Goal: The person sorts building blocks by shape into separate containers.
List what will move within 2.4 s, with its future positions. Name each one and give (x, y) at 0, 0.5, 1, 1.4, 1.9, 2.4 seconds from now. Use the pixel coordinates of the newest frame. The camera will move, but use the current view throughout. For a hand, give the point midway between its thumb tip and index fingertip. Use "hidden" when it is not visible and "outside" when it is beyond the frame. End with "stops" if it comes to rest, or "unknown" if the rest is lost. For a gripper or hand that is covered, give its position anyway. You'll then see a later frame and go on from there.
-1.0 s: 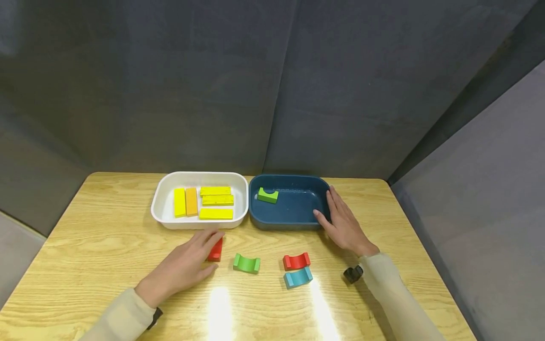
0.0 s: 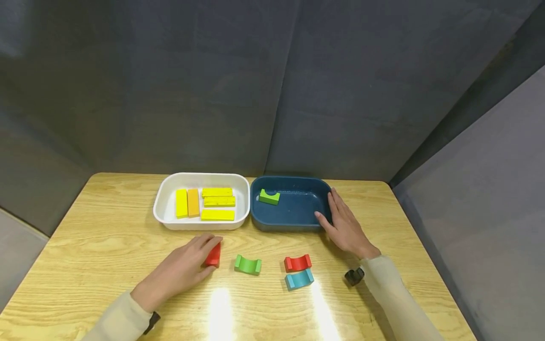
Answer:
red arch block: (214, 255) (215, 254) (236, 245) (249, 235) (270, 219) (274, 204)
left hand: (228, 250) (230, 250) (249, 243) (263, 234) (282, 219) (286, 203)

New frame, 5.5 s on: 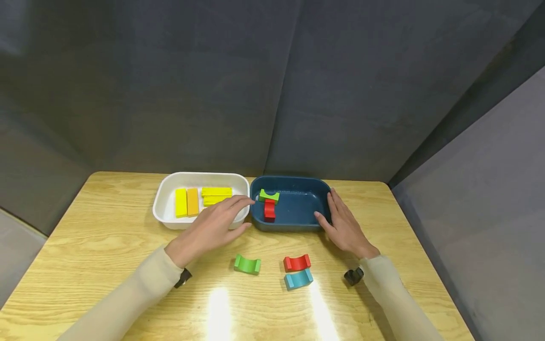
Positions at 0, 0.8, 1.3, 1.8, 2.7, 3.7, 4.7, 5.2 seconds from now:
green arch block: (248, 265) (248, 265) (248, 265) (248, 266) (248, 266) (247, 266) (248, 253) (261, 236)
left hand: (261, 213) (247, 234) (255, 255) (262, 260) (261, 262) (259, 263) (261, 252) (273, 236)

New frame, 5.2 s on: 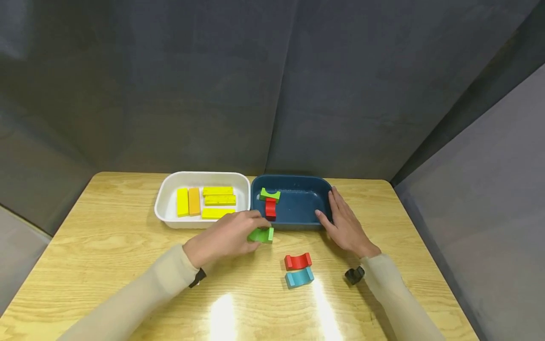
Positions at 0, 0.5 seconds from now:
green arch block: (261, 235) (279, 213)
left hand: (273, 235) (290, 213)

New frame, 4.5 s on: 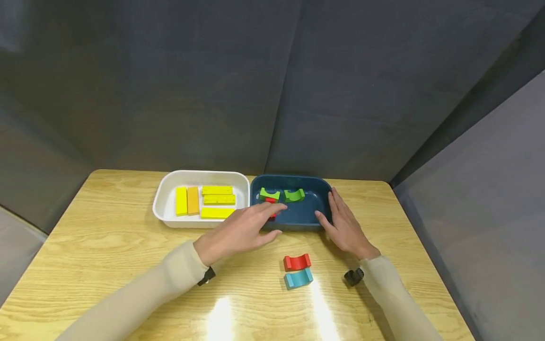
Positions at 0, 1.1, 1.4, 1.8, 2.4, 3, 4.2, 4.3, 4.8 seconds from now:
red arch block: (297, 262) (297, 262) (297, 262) (299, 263) (300, 263) (299, 261) (298, 255) (298, 255) (296, 248)
left hand: (291, 221) (299, 251) (306, 255) (308, 257) (306, 260) (304, 257) (303, 254) (303, 253) (303, 245)

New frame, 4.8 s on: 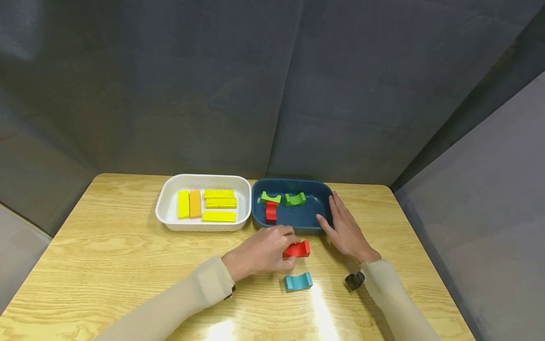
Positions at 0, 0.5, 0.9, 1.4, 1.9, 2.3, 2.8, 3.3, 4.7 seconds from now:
red arch block: (297, 250) (300, 236) (305, 221) (303, 208) (302, 207) (302, 206) (301, 205) (299, 209) (298, 210)
left hand: (304, 247) (307, 236) (311, 220) (310, 209) (309, 208) (308, 207) (305, 208) (305, 202) (310, 219)

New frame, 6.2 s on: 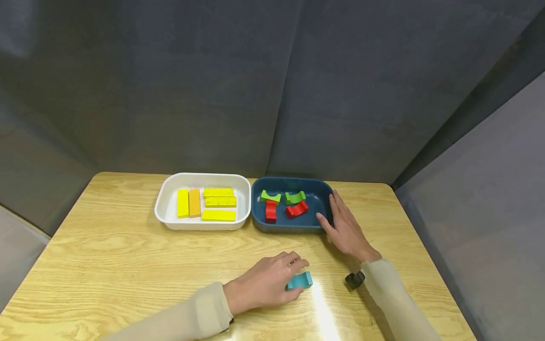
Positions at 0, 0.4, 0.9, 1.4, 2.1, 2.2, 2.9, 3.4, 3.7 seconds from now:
light blue arch block: (300, 281) (301, 282) (304, 282) (304, 281) (301, 273) (300, 270) (302, 238) (307, 222) (307, 215)
left hand: (313, 274) (314, 277) (312, 278) (312, 277) (310, 269) (309, 267) (313, 236) (318, 219) (318, 213)

